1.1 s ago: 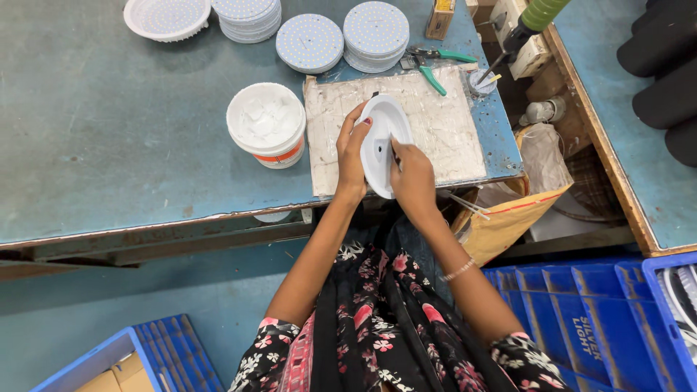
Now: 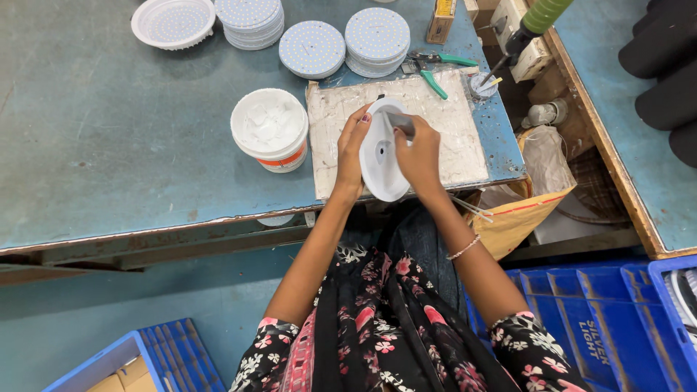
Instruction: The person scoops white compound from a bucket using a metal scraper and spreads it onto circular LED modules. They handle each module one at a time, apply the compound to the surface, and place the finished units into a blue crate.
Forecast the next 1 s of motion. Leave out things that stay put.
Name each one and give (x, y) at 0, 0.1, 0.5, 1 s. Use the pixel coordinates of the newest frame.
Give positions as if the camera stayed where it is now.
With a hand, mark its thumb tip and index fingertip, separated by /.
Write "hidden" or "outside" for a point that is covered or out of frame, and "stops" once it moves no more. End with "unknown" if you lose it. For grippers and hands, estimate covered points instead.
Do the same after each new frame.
metal scraper: (400, 123) (388, 129) (398, 184) (392, 186)
right hand: (398, 130)/(395, 115) (390, 139)/(383, 121) (404, 182)/(385, 166) (396, 183)/(384, 168)

